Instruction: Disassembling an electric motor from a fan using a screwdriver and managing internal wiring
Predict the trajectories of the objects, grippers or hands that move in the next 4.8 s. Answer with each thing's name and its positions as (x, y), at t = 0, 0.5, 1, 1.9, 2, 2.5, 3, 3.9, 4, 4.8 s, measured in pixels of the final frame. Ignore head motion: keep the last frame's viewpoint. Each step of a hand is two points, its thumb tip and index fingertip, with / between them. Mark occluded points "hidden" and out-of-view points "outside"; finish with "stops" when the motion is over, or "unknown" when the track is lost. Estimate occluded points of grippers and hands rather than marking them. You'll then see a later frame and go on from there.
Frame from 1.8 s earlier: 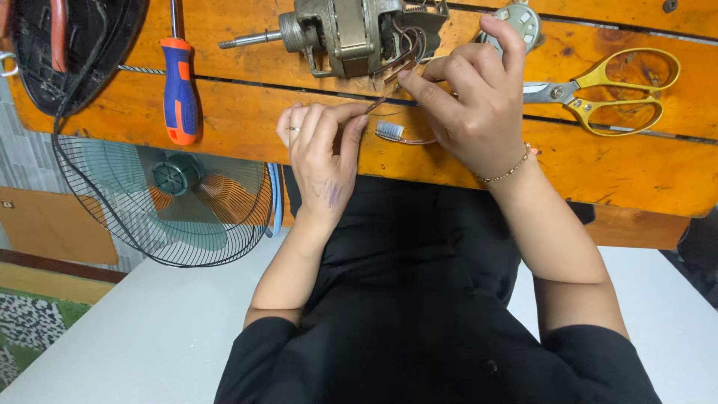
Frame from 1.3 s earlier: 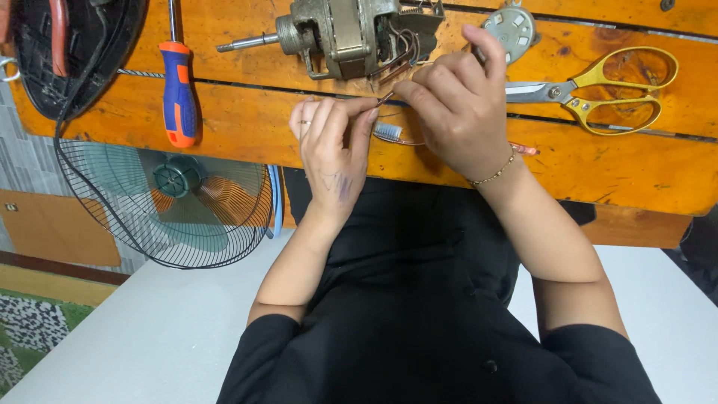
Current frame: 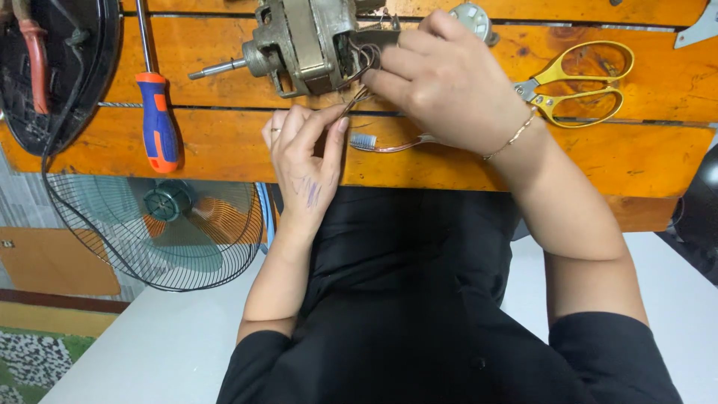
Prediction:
left hand: (345, 118)/(345, 111) (334, 112)/(341, 103) (341, 117)/(346, 109) (355, 117)/(358, 102) (355, 115)/(358, 102) (357, 110)/(360, 103) (358, 110)/(360, 109) (364, 106)/(363, 100) (368, 103)/(369, 95) (389, 165)/(406, 144)
right hand: (381, 69)/(374, 76) (366, 74)/(382, 91) (367, 75)/(379, 91) (364, 93)/(376, 94) (364, 94)/(377, 97) (361, 85)/(378, 94) (362, 89)/(379, 88) (369, 79)/(379, 83) (369, 78)/(378, 84) (397, 250)/(388, 201)

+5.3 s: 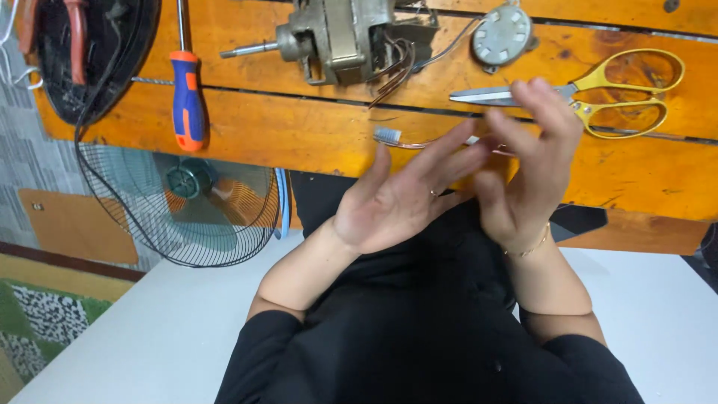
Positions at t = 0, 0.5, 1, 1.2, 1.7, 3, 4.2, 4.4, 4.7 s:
long screwdriver with blue and orange handle: (186, 70) (186, 70) (186, 70) (186, 70) (186, 70) (186, 70) (178, 61) (190, 74) (288, 164)
yellow-handled scissors: (570, 92) (570, 92) (570, 92) (570, 92) (570, 92) (601, 80) (664, 94) stops
left hand: (379, 143)/(472, 126) (365, 151)/(455, 126) (308, 125)/(279, 87) (317, 99)/(254, 32) (336, 79)/outside (213, 115)/(185, 93) (202, 85)/(158, 67) (206, 106)/(196, 99) (332, 185)/(288, 159)
right hand: (485, 171)/(487, 117) (401, 260)/(376, 215) (553, 126)/(568, 95) (592, 113)/(626, 73) (598, 124)/(634, 85) (583, 93)/(604, 50) (537, 120)/(548, 98) (517, 142)/(522, 124) (379, 218)/(376, 148)

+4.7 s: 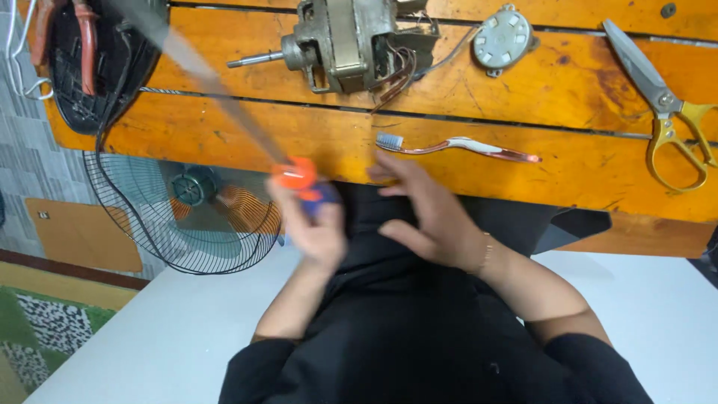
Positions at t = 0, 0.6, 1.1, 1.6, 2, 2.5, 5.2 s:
long screwdriver with blue and orange handle: (293, 176) (614, 134) (598, 173) (637, 222) (605, 215) (626, 222) (672, 229)
gray metal fan motor: (346, 44) (346, 44) (348, 72) (355, 89) (355, 90) (352, 98) (339, 89)
left hand: (336, 196)/(293, 170) (381, 72)/outside (375, 123)/(330, 33) (350, 132)/(347, 71) (351, 129)/(348, 70) (353, 134)/(343, 95) (332, 85)/(336, 63)
right hand: (383, 228)/(379, 159) (583, 157)/(606, 166) (585, 192)/(614, 183) (642, 237)/(652, 246) (614, 245)/(619, 205) (633, 246)/(635, 216) (662, 249)/(671, 213)

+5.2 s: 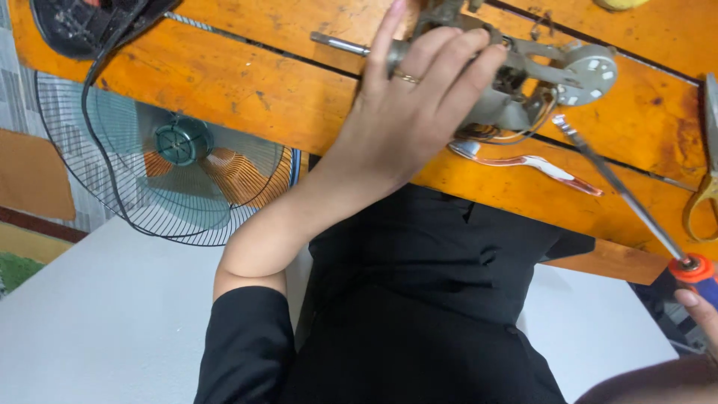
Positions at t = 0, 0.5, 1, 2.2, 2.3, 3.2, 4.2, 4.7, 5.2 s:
long screwdriver with blue and orange handle: (691, 269) (645, 225) (590, 214) (599, 245) (602, 244) (610, 249) (595, 245) (591, 250) (638, 234)
gray metal fan motor: (480, 79) (459, 69) (495, 62) (463, 72) (455, 71) (455, 67) (466, 67) (471, 72) (460, 73)
left hand: (465, 70)/(493, 47) (456, 128)/(483, 14) (486, 114)/(523, 3) (453, 124)/(443, 25) (448, 117)/(445, 23) (451, 114)/(472, 8) (449, 96)/(483, 6) (445, 101)/(472, 17) (431, 114)/(472, 25)
right hand: (678, 286)/(690, 254) (631, 248)/(645, 225) (585, 232)/(605, 206) (598, 259)/(620, 230) (605, 259)/(625, 227) (617, 271)/(640, 239) (630, 261)/(599, 271) (617, 274)/(616, 264) (644, 265)/(693, 237)

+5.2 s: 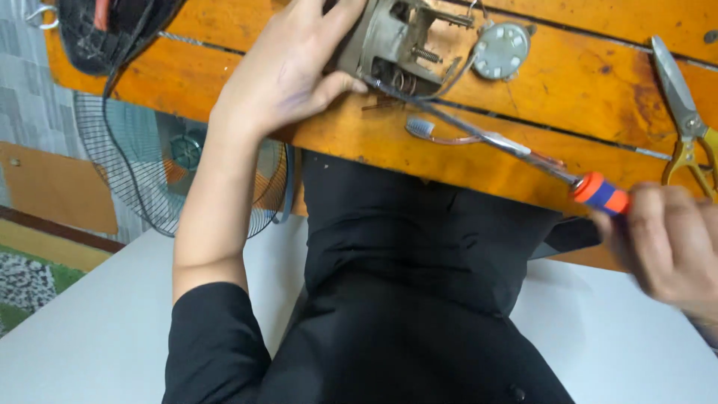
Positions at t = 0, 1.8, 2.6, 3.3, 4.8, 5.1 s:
long screwdriver with blue and orange handle: (587, 189) (596, 197) (547, 210) (548, 212) (542, 229) (549, 230)
gray metal fan motor: (379, 40) hidden (383, 14) (384, 14) (377, 1) (382, 2)
right hand: (593, 219)/(640, 187) (621, 224)/(583, 226) (576, 227)/(547, 237) (577, 230)/(544, 231) (559, 242)/(526, 258) (555, 256)/(559, 228)

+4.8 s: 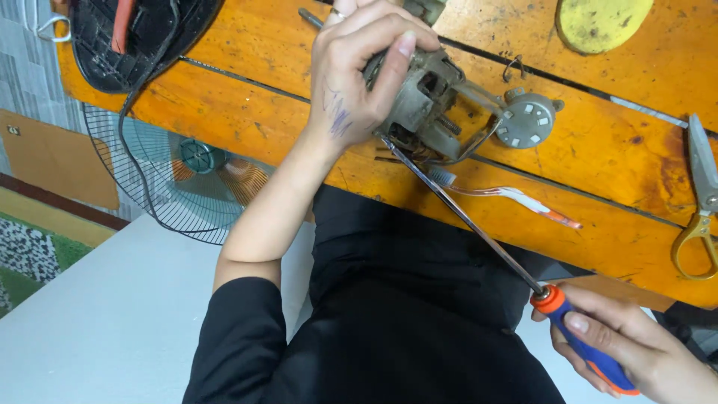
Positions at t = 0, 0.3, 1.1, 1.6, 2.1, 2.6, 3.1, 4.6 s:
long screwdriver with blue and orange handle: (547, 299) (552, 290) (577, 271) (510, 325) outside (519, 320) outside outside
gray metal fan motor: (411, 92) (416, 93) (426, 93) (425, 85) (431, 83) (423, 91) stops
left hand: (411, 30)/(435, 47) (418, 30)/(440, 50) (431, 19)/(449, 43) (436, 13)/(444, 30) (444, 12)/(446, 29) (424, 18)/(441, 36) (418, 24)/(441, 40) (423, 25)/(440, 43)
right hand: (562, 317)/(528, 323) (555, 318)/(563, 289) (590, 290)/(608, 270) (563, 354)/(570, 317) (585, 292)/(593, 268) (617, 233)/(637, 212) outside (661, 62)/(662, 30)

